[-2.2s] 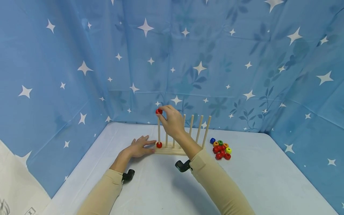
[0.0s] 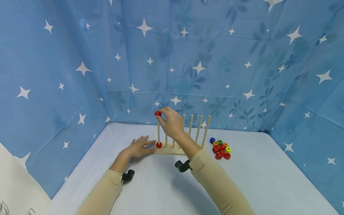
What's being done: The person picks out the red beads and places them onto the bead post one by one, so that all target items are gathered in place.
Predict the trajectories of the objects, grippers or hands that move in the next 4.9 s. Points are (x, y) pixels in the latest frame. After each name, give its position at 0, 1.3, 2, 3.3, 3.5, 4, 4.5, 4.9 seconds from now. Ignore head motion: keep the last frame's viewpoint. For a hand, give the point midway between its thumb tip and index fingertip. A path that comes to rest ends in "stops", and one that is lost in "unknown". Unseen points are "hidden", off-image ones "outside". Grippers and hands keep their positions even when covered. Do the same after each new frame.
red wooden bead: (157, 114) (159, 142) stops
right hand: (158, 114) (165, 115) (170, 117) (186, 121) (188, 120) (195, 118) (202, 117) (207, 116)

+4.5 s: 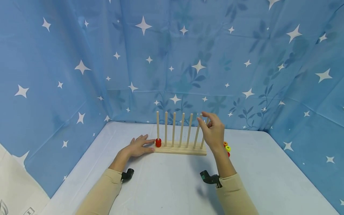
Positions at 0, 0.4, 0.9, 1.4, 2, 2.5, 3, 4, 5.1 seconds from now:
right hand: (202, 116) (207, 115) (212, 115) (215, 116) (218, 118) (218, 123) (218, 127) (215, 140) (215, 149)

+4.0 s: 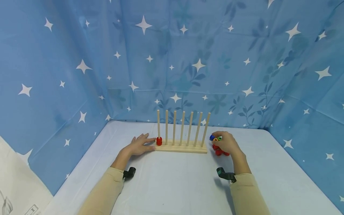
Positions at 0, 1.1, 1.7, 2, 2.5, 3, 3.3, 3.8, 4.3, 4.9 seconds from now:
red wooden bead: (215, 147) (215, 146) (215, 145) (216, 143) (214, 140) (214, 134) (215, 131) (217, 126) (217, 120) (213, 115)
right hand: (215, 139) (216, 147) (217, 147) (215, 146) (214, 140) (215, 133) (217, 130) (219, 124) (219, 119) (215, 115)

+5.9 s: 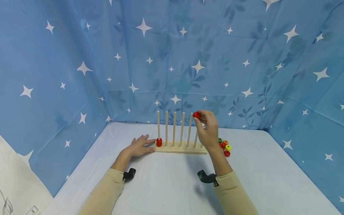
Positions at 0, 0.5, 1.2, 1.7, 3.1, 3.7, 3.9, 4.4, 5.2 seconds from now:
red wooden bead: (197, 115) (186, 117) (178, 116) (172, 115) (162, 112) (159, 111) stops
right hand: (198, 115) (187, 117) (179, 116) (172, 115) (163, 111) (160, 111) stops

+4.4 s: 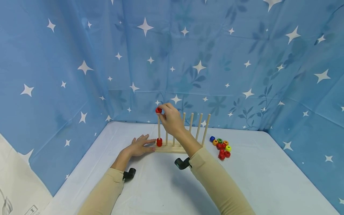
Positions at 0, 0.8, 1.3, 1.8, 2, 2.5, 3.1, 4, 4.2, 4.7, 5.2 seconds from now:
red wooden bead: (159, 110) (158, 113) (159, 138) stops
right hand: (159, 111) (159, 113) (160, 113) (162, 111) (163, 111) (168, 115) (173, 119) (181, 120) (185, 119) (195, 116) (201, 115)

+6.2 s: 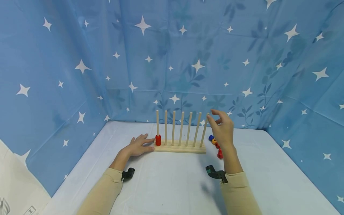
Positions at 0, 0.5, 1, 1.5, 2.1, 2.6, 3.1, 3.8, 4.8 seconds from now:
right hand: (212, 113) (215, 115) (218, 117) (220, 120) (221, 128) (219, 139) (220, 148) (222, 154) (220, 158)

